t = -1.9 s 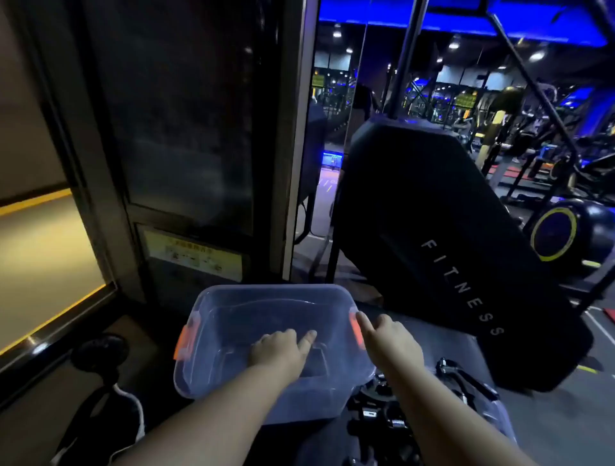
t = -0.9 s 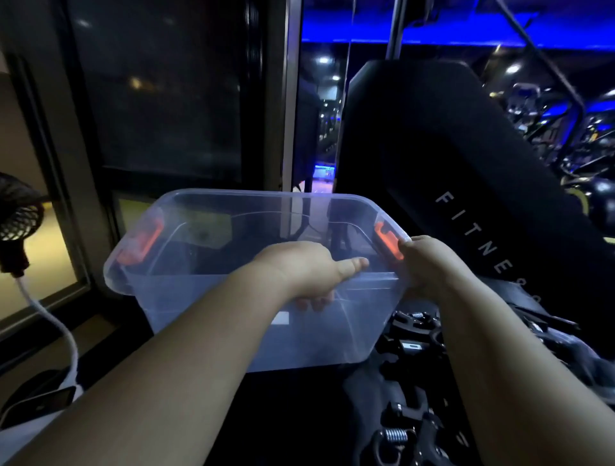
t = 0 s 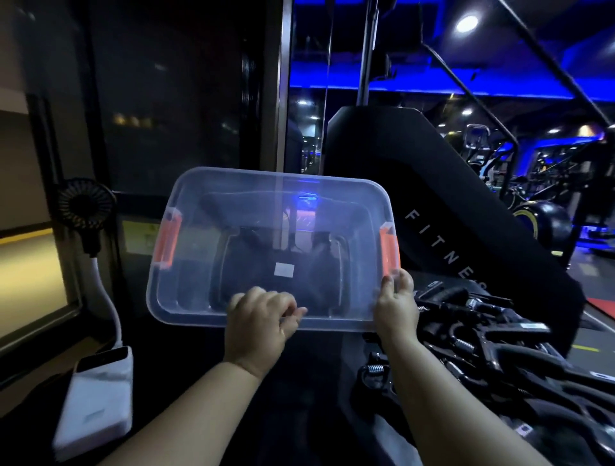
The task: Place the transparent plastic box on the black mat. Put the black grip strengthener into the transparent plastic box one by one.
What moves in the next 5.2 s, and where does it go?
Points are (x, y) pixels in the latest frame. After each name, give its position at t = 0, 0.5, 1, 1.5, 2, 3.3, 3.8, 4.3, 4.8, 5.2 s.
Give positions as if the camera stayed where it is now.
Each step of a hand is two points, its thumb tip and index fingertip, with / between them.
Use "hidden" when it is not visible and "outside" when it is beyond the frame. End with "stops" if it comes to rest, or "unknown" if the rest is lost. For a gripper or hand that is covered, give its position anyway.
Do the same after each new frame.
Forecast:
transparent plastic box with orange latches: (276, 252) (272, 259) (272, 263) (266, 262) (267, 264) stops
black grip strengthener: (386, 394) (386, 394) (386, 394) (386, 394) (386, 394) (353, 359) (349, 357) (338, 363) (348, 323) (345, 290)
left hand: (302, 308)/(285, 317) (265, 333)/(246, 362) (281, 330)/(258, 344) (278, 331)/(255, 339) (274, 331)/(264, 343) (271, 329)/(271, 342) (267, 328)/(272, 343) (271, 334)/(274, 348) stops
right hand: (386, 275)/(387, 269) (379, 290)/(380, 282) (378, 294)/(376, 288) (390, 331)/(402, 319) (360, 382)/(371, 354) (324, 351)/(358, 322) (336, 350)/(345, 318) (331, 363)/(332, 331) (349, 316)/(342, 281) (342, 281)/(346, 249)

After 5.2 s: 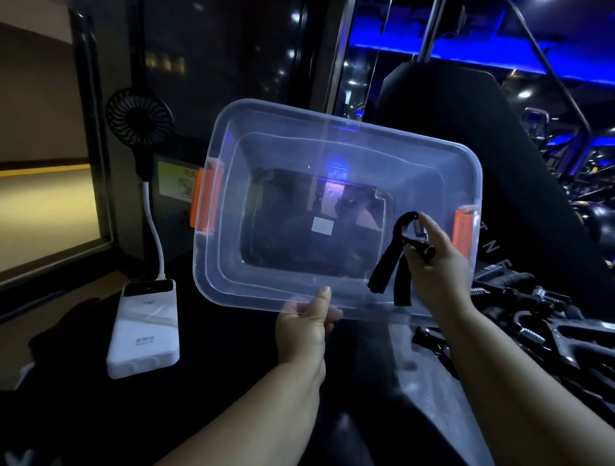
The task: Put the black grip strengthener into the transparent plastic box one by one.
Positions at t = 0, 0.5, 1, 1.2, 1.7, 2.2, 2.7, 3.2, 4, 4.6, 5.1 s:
black grip strengthener: (400, 258) (380, 257) (381, 252) (387, 251) (387, 250) (386, 252) (386, 252) (386, 254) (398, 247) stops
left hand: (328, 287)/(323, 302) (311, 283)/(321, 297) (309, 283)/(317, 297) (309, 283)/(316, 297) (308, 282)/(316, 297) (309, 283)/(319, 299) (312, 282)/(322, 300) (311, 283)/(323, 300) (321, 281)/(336, 299) (328, 284)/(339, 300) (327, 283)/(339, 304)
right hand: (409, 246)/(417, 212) (389, 256)/(384, 240) (376, 253)/(386, 243) (388, 252)/(391, 240) (397, 240)/(393, 220) (384, 250)/(394, 217) (369, 264)/(389, 220) (375, 257)/(388, 219) (383, 269)/(395, 250) (493, 316)/(502, 302) (502, 331)/(521, 317)

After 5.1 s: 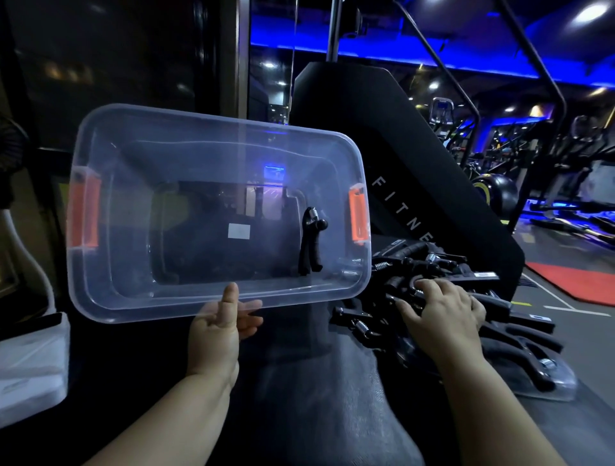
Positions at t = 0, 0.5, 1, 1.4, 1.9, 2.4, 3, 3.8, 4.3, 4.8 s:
black grip strengthener: (399, 259) (399, 259) (392, 259) (398, 260) (403, 266) (405, 257) (315, 234) (296, 247) stops
right hand: (399, 297)/(415, 282) (401, 258)/(412, 248) (397, 257)/(409, 258) (406, 257)/(417, 258) (407, 272)/(420, 269) (403, 262)/(423, 262) (315, 244)/(321, 234) (299, 252)/(298, 243) (294, 250)/(290, 229) (291, 261)/(289, 227)

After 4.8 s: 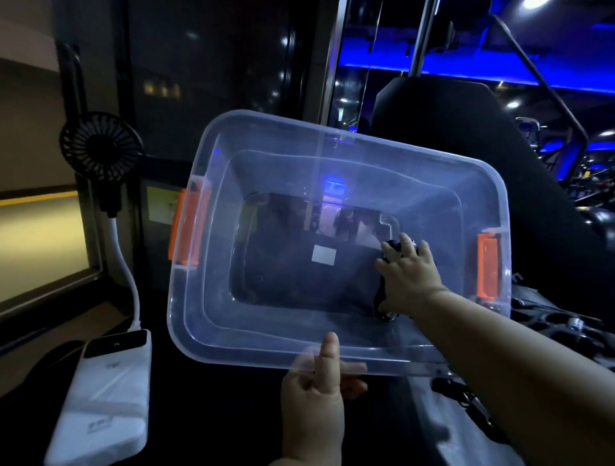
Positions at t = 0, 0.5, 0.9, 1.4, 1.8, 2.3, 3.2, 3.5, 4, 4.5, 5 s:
transparent plastic box with orange latches: (337, 247) (335, 247) (325, 241) (325, 243) (327, 247) stops
black grip strengthener: hidden hidden hidden hidden (553, 342) (537, 338) (555, 328) (563, 328) (582, 342) (446, 296) (388, 288)
left hand: (327, 331)/(344, 349) (322, 332)/(340, 347) (319, 330)/(338, 346) (320, 333)/(340, 362) (323, 334)/(344, 367) (321, 333)/(344, 365) (321, 332)/(345, 361) (322, 332)/(344, 358) (323, 332)/(342, 365) (326, 335)/(357, 368) (328, 335)/(365, 367)
right hand: (378, 300)/(377, 258) (369, 300)/(374, 260) (378, 297)/(386, 266) (494, 337)/(491, 318) (575, 349)/(584, 336) (558, 334)/(579, 330) (586, 317)/(590, 307) (588, 313)/(601, 311) (602, 313)/outside (453, 277)/(456, 270) (385, 294)/(391, 266)

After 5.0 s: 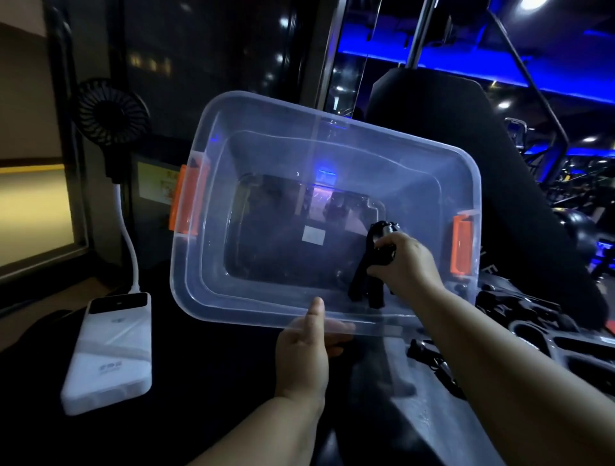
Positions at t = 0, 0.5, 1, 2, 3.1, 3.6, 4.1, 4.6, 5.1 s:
black grip strengthener: (608, 357) (608, 357) (608, 357) (608, 357) (608, 357) (559, 351) (560, 354) (559, 355) (558, 350)
right hand: (370, 269)/(377, 244) (367, 262)/(371, 236) (362, 261)/(365, 226) (421, 273)/(431, 252) (500, 347)/(518, 338) (518, 344)/(542, 345) (525, 344)/(564, 353) (520, 347)/(561, 352) (502, 367)/(544, 348)

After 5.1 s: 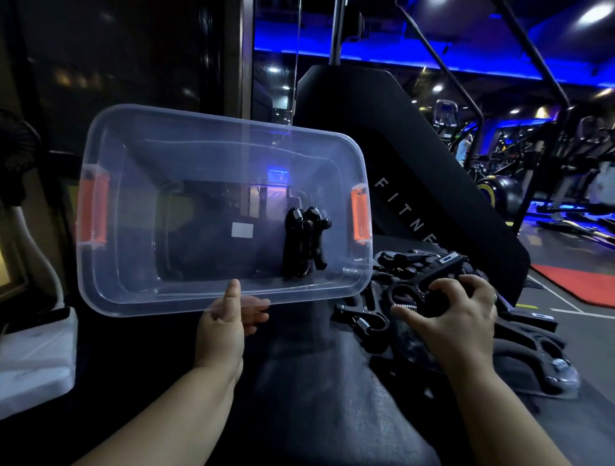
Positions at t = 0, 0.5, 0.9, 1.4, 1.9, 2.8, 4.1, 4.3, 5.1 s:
black grip strengthener: (429, 286) (423, 284) (415, 280) (358, 240) (280, 246) (272, 242) (276, 242) (274, 241) (271, 243)
right hand: (395, 310)/(427, 289) (395, 313)/(421, 285) (393, 316)/(404, 286) (341, 274)/(351, 246) (277, 274)/(282, 253) (265, 267)/(273, 241) (280, 262)/(271, 256) (280, 272)/(266, 253) (340, 280)/(342, 267)

